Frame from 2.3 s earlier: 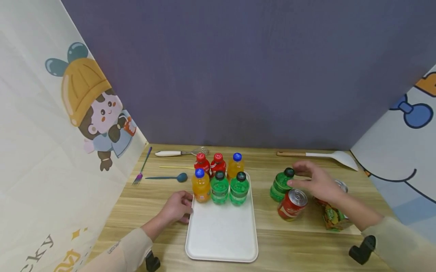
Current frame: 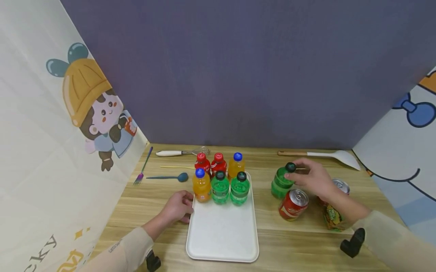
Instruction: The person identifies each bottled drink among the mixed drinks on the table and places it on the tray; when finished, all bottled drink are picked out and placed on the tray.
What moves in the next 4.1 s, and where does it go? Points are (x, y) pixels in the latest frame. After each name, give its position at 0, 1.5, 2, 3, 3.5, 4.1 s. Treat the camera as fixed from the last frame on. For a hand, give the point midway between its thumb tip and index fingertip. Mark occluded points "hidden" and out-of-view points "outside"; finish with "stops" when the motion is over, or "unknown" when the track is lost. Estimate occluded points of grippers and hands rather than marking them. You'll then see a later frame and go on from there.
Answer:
green soda bottle with black cap: (283, 181) (263, 178) (238, 200) (219, 215) (216, 215) (215, 215)
right hand: (291, 171) (270, 169) (241, 191) (218, 207) (215, 209) (214, 209)

